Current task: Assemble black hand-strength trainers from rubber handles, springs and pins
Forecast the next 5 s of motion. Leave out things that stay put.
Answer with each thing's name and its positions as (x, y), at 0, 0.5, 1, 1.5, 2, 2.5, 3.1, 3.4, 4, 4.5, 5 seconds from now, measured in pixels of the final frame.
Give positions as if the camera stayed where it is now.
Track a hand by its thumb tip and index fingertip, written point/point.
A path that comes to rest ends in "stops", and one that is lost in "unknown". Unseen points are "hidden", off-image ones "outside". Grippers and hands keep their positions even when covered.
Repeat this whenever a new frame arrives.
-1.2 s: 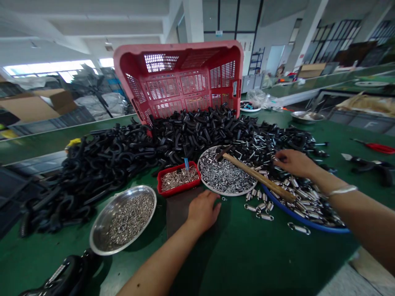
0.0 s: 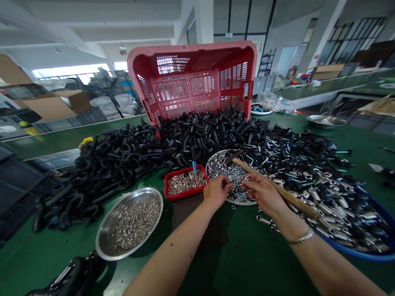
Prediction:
steel coil spring: (245, 180) (237, 180) (236, 180) (237, 179) (233, 176) (234, 179) (234, 177) (217, 187) (199, 199) (198, 203) (189, 197)
black slotted trainer handle: hidden hidden hidden hidden hidden hidden (176, 149) (207, 215) (202, 223) (194, 225) (190, 222)
left hand: (231, 185)/(228, 184) (232, 177)/(227, 180) (233, 176)/(223, 182) (230, 179)/(220, 186) (223, 179)/(227, 175) (182, 161)/(178, 154) (181, 153)/(177, 147) (204, 195)/(214, 198) (196, 200)/(207, 209) (195, 201)/(202, 214) (187, 199)/(196, 204)
right hand: (244, 180)/(245, 176) (237, 181)/(238, 178) (238, 179)/(237, 179) (234, 183)/(237, 178) (233, 178)/(235, 171) (234, 180)/(236, 175) (236, 178)/(237, 173) (219, 191)/(216, 183) (201, 201)/(195, 195) (197, 204)/(196, 199) (215, 174)/(214, 170)

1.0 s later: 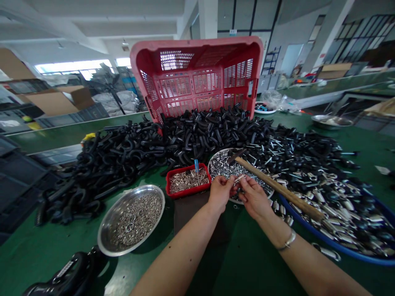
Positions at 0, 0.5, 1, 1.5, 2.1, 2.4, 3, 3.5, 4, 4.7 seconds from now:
steel coil spring: (239, 179) (240, 178) (236, 175) (237, 178) (237, 176) (221, 186) (202, 197) (201, 201) (191, 195) (195, 197)
black slotted trainer handle: hidden hidden hidden hidden (178, 146) (209, 214) (204, 222) (196, 223) (192, 220) (196, 219)
left hand: (236, 175)/(225, 181) (233, 178)/(223, 185) (225, 178)/(229, 174) (184, 159)/(180, 152) (183, 150)/(180, 144) (206, 193)/(217, 197) (198, 199)/(210, 207) (197, 200)/(204, 213) (190, 197)/(198, 202) (192, 197)/(201, 201)
right hand: (241, 179)/(240, 179) (237, 182)/(240, 177) (236, 178)/(239, 170) (238, 179)/(239, 174) (240, 177)/(241, 172) (223, 190)/(219, 182) (204, 199)/(198, 193) (200, 203)/(198, 197) (217, 172)/(216, 168) (202, 193)/(192, 195)

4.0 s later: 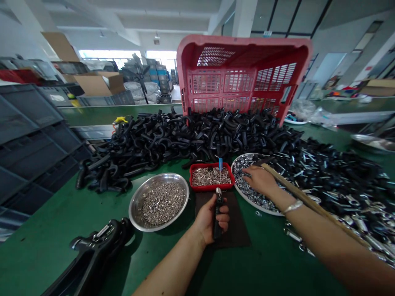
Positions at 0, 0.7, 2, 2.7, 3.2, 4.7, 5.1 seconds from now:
steel coil spring: (218, 192) (222, 194) (223, 198) (218, 193) (206, 185) stops
black slotted trainer handle: (218, 215) (221, 215) (219, 219) (216, 216) (212, 207) (210, 202) (209, 205)
adjusting screw with black knob: hidden hidden hidden (228, 198) (216, 203) (221, 193) (219, 193)
left hand: (217, 193)/(225, 200) (218, 193)/(228, 199) (220, 194)/(226, 199) (215, 193)/(222, 198) (209, 201)/(214, 197) (218, 193)/(213, 196) (216, 192)/(212, 196)
right hand: (244, 175)/(242, 171) (230, 192)/(219, 192) (267, 165)/(268, 162) (236, 200)/(227, 196) (226, 224)/(213, 213) (224, 188)/(227, 210) (220, 192)/(222, 196)

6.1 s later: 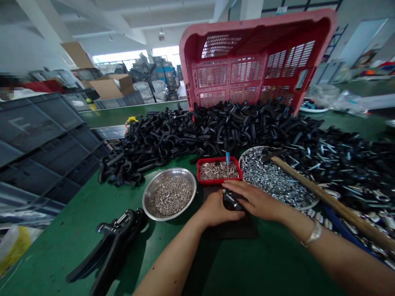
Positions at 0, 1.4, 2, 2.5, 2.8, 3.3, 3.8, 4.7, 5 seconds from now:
wooden-handled hammer: (321, 194) (308, 194) (294, 219) (296, 220) (290, 210) (289, 214) (293, 220) (320, 186) (320, 186)
steel coil spring: hidden (238, 198) (238, 198) (238, 198) (238, 198) (238, 198) (238, 198) (236, 179) (236, 180)
left hand: (244, 216)/(234, 199) (226, 178)/(222, 180) (232, 190)/(230, 191) (230, 191)/(227, 192) (231, 192)/(228, 191) (238, 217)/(224, 193) (235, 214)/(223, 196) (160, 168)/(159, 169) (139, 176)/(145, 175)
right hand: (238, 197)/(226, 189) (298, 186)/(296, 179) (279, 203)/(276, 194) (279, 206)/(275, 194) (276, 210)/(276, 196) (280, 217)/(272, 198) (278, 217)/(260, 203) (225, 179)/(228, 182) (226, 181)/(227, 185)

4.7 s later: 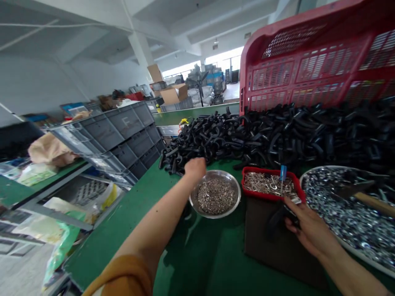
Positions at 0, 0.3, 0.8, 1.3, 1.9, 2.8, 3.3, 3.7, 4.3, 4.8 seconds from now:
steel coil spring: (295, 201) (294, 202) (298, 195) (313, 207) (309, 212) (296, 213) (282, 221) (286, 215) (284, 215) (285, 227)
black slotted trainer handle: (279, 215) (279, 215) (280, 209) (296, 225) (292, 230) (289, 235) (282, 245) (283, 237) (279, 229) (268, 234)
adjusting screw with black knob: hidden hidden hidden hidden hidden hidden hidden hidden (288, 236) (285, 245)
black hooked trainer handle: hidden (188, 169) (228, 157) (282, 192) (287, 195) (289, 205) (281, 214) hidden hidden hidden
left hand: (208, 167)/(206, 168) (188, 170)/(192, 170) (230, 151)/(228, 148) (275, 184)/(275, 186) (281, 189)/(281, 193) (280, 201)/(283, 208) (278, 210)/(277, 220) (313, 260)/(279, 199) (296, 255)/(280, 200) (291, 250)/(283, 203)
right hand: (282, 197)/(284, 201) (283, 200)/(283, 205) (285, 195)/(283, 193) (299, 208)/(295, 204) (297, 213)/(292, 208) (286, 215)/(282, 214) (277, 221)/(272, 221) (277, 210)/(272, 212) (290, 199)/(294, 210) (276, 187)/(273, 186)

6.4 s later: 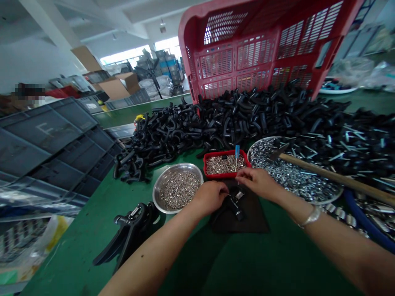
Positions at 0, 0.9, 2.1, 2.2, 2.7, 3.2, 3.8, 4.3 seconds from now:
wooden-handled hammer: (333, 177) (333, 177) (333, 177) (333, 177) (333, 177) (332, 175) (318, 198) (372, 189)
black slotted trainer handle: (226, 207) (232, 209) (231, 213) (231, 213) (231, 213) (232, 211) (232, 211) (235, 208)
black hooked trainer handle: (226, 188) (232, 191) (231, 198) (231, 200) (233, 201) (234, 202) (230, 201) (240, 204)
left hand: (225, 193)/(229, 194) (237, 203)/(230, 199) (241, 225)/(231, 197) (241, 225)/(232, 196) (244, 226)/(232, 195) (247, 226)/(228, 184) (247, 227)/(229, 188) (244, 214)/(234, 195)
right hand: (237, 176)/(237, 180) (244, 189)/(243, 190) (262, 199)/(249, 190) (252, 202)/(238, 195) (292, 182)/(288, 168) (324, 181)/(329, 175) (312, 202)/(304, 179) (277, 195)/(267, 179)

